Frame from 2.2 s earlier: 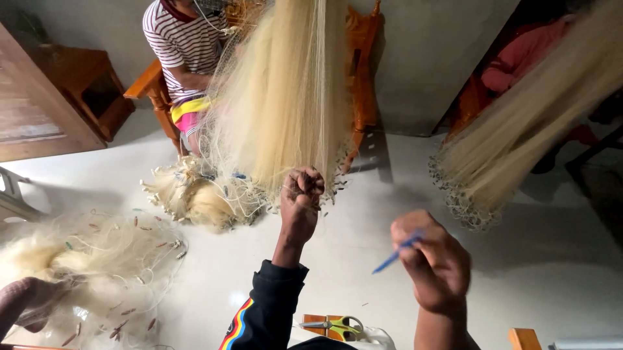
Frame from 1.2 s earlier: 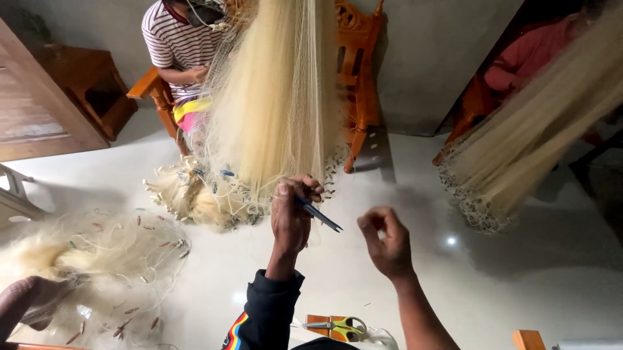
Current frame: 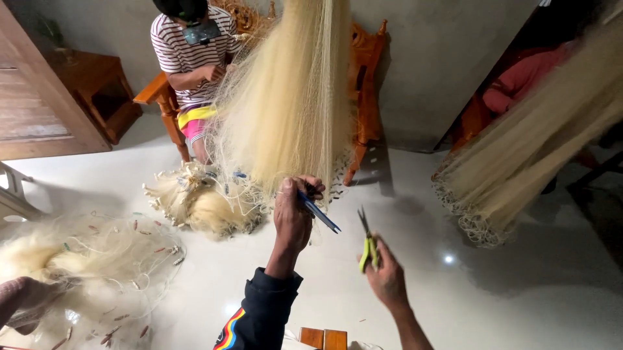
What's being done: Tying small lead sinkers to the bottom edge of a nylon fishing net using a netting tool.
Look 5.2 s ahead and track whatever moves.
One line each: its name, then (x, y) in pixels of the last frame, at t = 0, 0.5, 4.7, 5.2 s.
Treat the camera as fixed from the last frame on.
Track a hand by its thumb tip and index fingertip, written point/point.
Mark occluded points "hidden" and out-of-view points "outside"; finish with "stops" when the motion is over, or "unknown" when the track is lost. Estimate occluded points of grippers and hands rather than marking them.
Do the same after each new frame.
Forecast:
green-handled scissors: (369, 242) (359, 202) hidden hidden
left hand: (285, 180)/(303, 193) (288, 180)/(308, 193) (301, 170)/(314, 166) (281, 166)/(295, 170)
right hand: (359, 260)/(376, 234) (363, 214)/(367, 188) unknown

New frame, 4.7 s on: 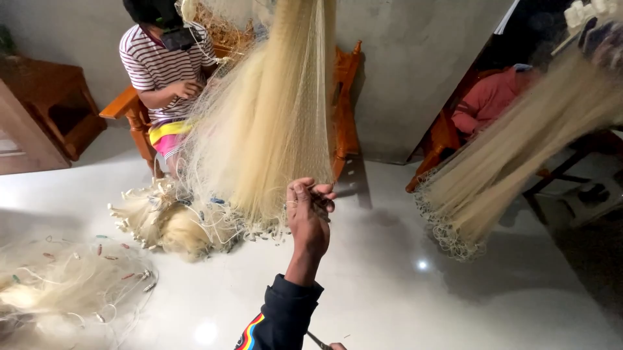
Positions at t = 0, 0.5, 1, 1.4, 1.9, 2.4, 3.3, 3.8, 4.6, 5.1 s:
green-handled scissors: hidden hidden (347, 330) (375, 267) (361, 155) (367, 154) (364, 197) (357, 204) (358, 202) (364, 196)
left hand: (293, 186)/(306, 181) (275, 183)/(288, 187) (280, 185)/(293, 197) (278, 185)/(300, 191) (309, 184)/(310, 182) (306, 180)/(312, 181) (291, 185)/(299, 188) (311, 189)/(314, 193) (312, 191)/(316, 194) (299, 187)/(307, 191)

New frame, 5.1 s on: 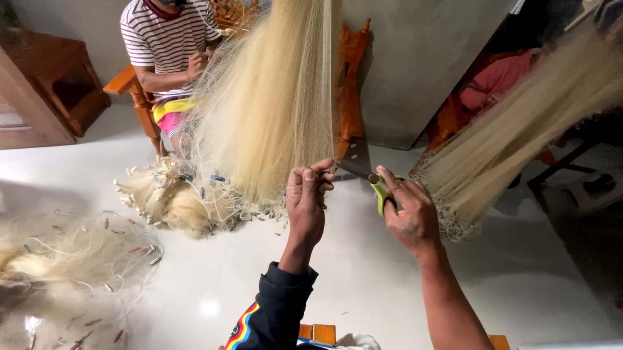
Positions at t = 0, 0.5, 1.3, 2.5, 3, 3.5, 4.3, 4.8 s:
green-handled scissors: (373, 181) (369, 181) (369, 180) (371, 183) (373, 186) (335, 289) (319, 314) (319, 341)
cream nylon fishing net with sinkers: (275, 113) (277, 112) (278, 112) (276, 112) (279, 114) (279, 123) (285, 136) (281, 110)
left hand: (306, 170)/(315, 175) (313, 171)/(322, 170) (296, 170)/(310, 174) (303, 169)/(319, 170) (305, 171)/(320, 172) (273, 165)/(283, 165) (303, 159)/(294, 159) (296, 159)/(289, 157)
right hand: (380, 194)/(379, 168) (385, 193)/(377, 168) (373, 192)/(373, 167) (379, 199)/(369, 170) (376, 201)/(371, 174) (349, 307)/(335, 289) (334, 326)/(322, 312) (310, 341)/(308, 338)

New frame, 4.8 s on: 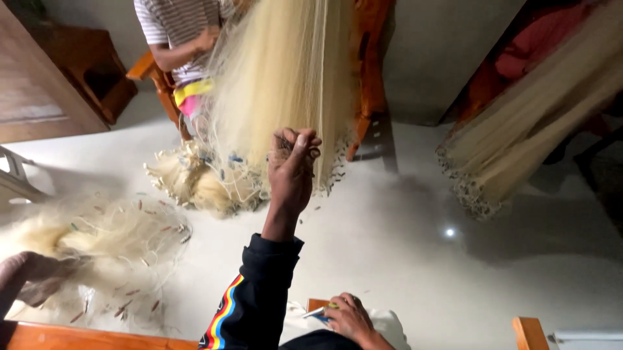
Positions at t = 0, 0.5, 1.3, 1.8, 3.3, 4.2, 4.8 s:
blue netting needle: (322, 318) (320, 307) (399, 134) (399, 95) (531, 67) (422, 132) (347, 159)
left hand: (301, 141)/(294, 139) (303, 136)/(312, 133) (344, 135)/(337, 139) (357, 149)/(335, 139) (351, 145)/(328, 136) (342, 149)/(319, 139) (331, 146)/(313, 139)
right hand: (327, 320)/(325, 317) (330, 308)/(326, 304) (393, 131)/(393, 128) (396, 93)/(401, 86) (505, 67)/(487, 70) (388, 132)/(399, 118) (341, 155)/(339, 149)

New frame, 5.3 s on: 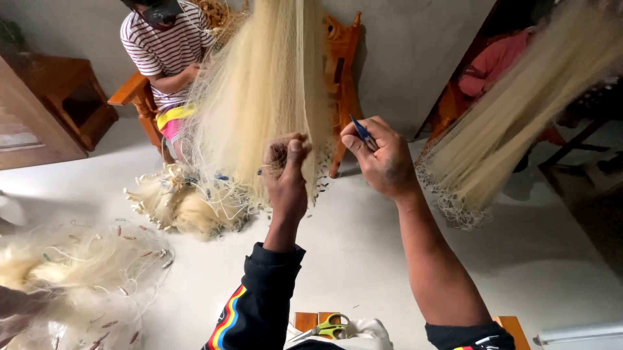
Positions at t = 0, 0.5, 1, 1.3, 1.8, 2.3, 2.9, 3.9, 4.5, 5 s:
blue netting needle: (363, 133) (351, 141) (338, 151) (337, 155) (341, 154) (340, 155) (329, 158) (324, 157) (310, 154) (310, 168)
left hand: (298, 141)/(301, 141) (284, 149)/(293, 151) (310, 161)/(298, 170) (312, 168)/(300, 177) (316, 170)/(303, 179) (316, 170)/(302, 178) (307, 167)/(290, 175) (308, 168)/(290, 174) (316, 158)/(299, 164) (319, 158)/(305, 161)
right hand: (344, 140)/(343, 138) (337, 146)/(333, 147) (324, 158)/(322, 162) (326, 164)/(325, 168) (329, 165)/(328, 168) (327, 165)/(327, 170) (329, 153)/(327, 157) (328, 148)/(332, 159) (311, 153)/(309, 144) (304, 192)/(297, 187)

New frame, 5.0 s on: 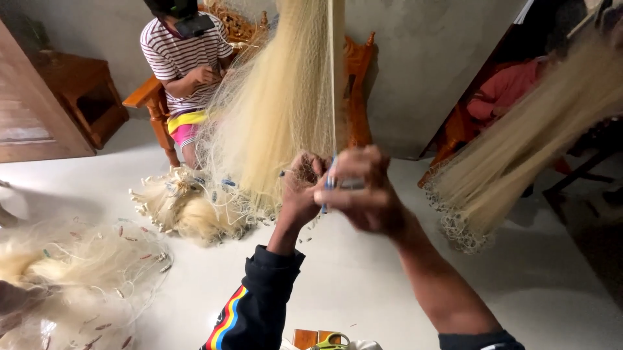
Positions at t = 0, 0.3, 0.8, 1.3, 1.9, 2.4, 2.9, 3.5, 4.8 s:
blue netting needle: (330, 181) (335, 180) (342, 179) (331, 202) (336, 161) (384, 181) (353, 213) (347, 222) (317, 181)
cream nylon fishing net with sinkers: (282, 115) (286, 117) (283, 114) (282, 113) (281, 117) (288, 115) (296, 115) (290, 112) (285, 116)
left hand: (337, 170)/(322, 173) (327, 169)/(313, 177) (327, 166)/(310, 174) (323, 165)/(307, 173) (331, 174)/(315, 181) (326, 178)/(310, 185) (328, 178)/(312, 185) (330, 183)/(304, 180) (301, 175)/(315, 178)
right hand: (323, 204)/(316, 199) (329, 240)/(324, 226) (348, 182)/(340, 175) (335, 206)/(327, 201) (344, 166)/(336, 141) (381, 188)/(373, 181) (343, 209)/(338, 227) (350, 228)/(337, 238) (319, 182)/(317, 176)

